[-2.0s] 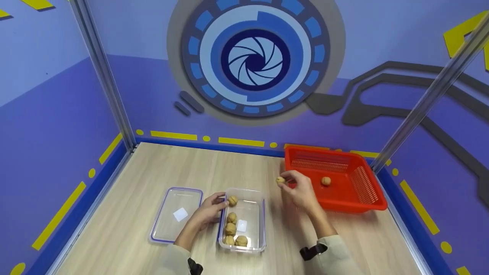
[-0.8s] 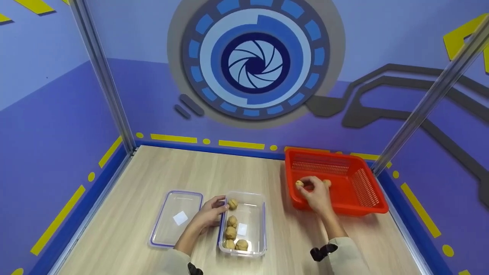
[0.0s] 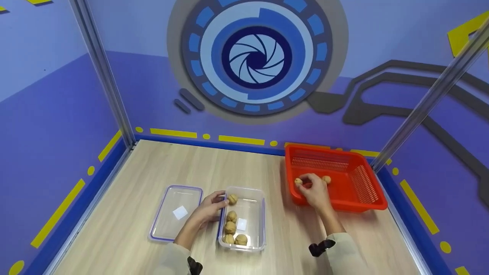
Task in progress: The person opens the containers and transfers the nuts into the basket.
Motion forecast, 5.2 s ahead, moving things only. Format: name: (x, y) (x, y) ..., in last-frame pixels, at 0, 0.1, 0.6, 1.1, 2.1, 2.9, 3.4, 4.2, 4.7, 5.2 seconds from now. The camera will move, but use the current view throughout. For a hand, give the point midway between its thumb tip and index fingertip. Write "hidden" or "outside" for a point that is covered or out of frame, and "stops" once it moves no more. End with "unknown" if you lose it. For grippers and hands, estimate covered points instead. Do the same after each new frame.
walnut: (232, 199) (232, 199) (232, 199) (232, 199) (232, 199) (232, 199) (233, 200) (233, 201) (234, 199) (247, 190)
right hand: (300, 184) (300, 184) (299, 184) (299, 183) (246, 199) (235, 199) (234, 202) (234, 202) (236, 200) (247, 192)

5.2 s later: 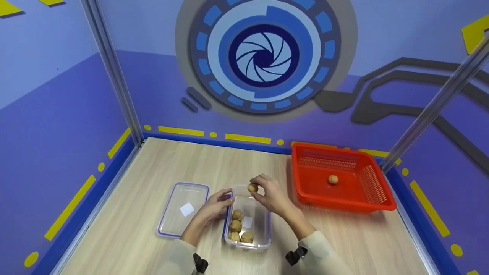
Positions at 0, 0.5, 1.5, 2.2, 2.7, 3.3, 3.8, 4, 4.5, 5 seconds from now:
walnut: (253, 188) (279, 179) (304, 176) stops
right hand: (253, 190) (281, 181) (306, 177) (306, 179) (306, 179) (294, 177) (272, 186) (264, 191) (247, 201) (242, 207)

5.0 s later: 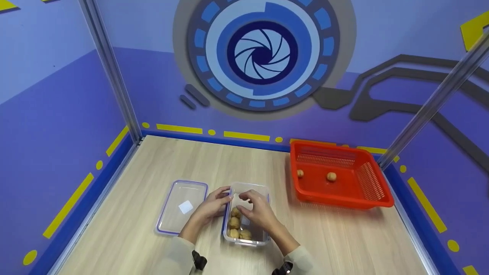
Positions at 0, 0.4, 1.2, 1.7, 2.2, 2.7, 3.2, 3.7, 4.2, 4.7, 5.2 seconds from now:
walnut: (235, 213) (235, 213) (235, 213) (236, 212) (236, 213) (237, 210) (238, 207) (249, 198) (269, 182) (289, 173) (301, 174)
right hand: (241, 204) (239, 208) (237, 212) (239, 213) (239, 213) (239, 212) (241, 210) (252, 201) (271, 186) (291, 177) (304, 177)

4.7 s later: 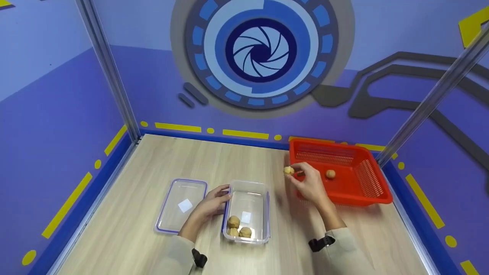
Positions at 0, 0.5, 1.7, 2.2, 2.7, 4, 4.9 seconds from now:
walnut: (289, 171) (300, 172) hidden (334, 184) stops
right hand: (291, 175) (303, 174) (305, 176) (303, 176) (289, 176) (236, 216) (235, 222)

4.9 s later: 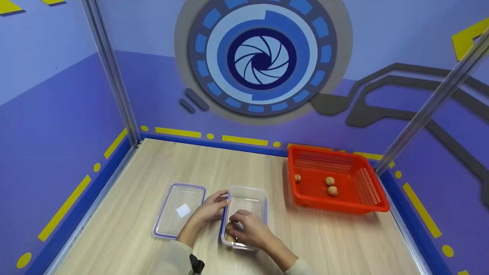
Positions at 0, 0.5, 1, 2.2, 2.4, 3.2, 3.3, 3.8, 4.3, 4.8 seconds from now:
walnut: (231, 228) (232, 227) (233, 226) (254, 196) (260, 190) (292, 175) (295, 176) (300, 178) stops
right hand: (233, 228) (233, 227) (234, 226) (255, 198) (262, 192) (294, 176) (297, 176) (303, 178) stops

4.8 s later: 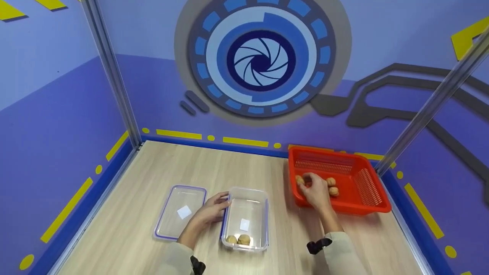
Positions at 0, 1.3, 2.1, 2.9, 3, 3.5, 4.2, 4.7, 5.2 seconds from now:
walnut: (300, 181) (303, 191) stops
right hand: (303, 182) (303, 182) (300, 179) (255, 207) (251, 211) (238, 225) (234, 235) (233, 238) (234, 240)

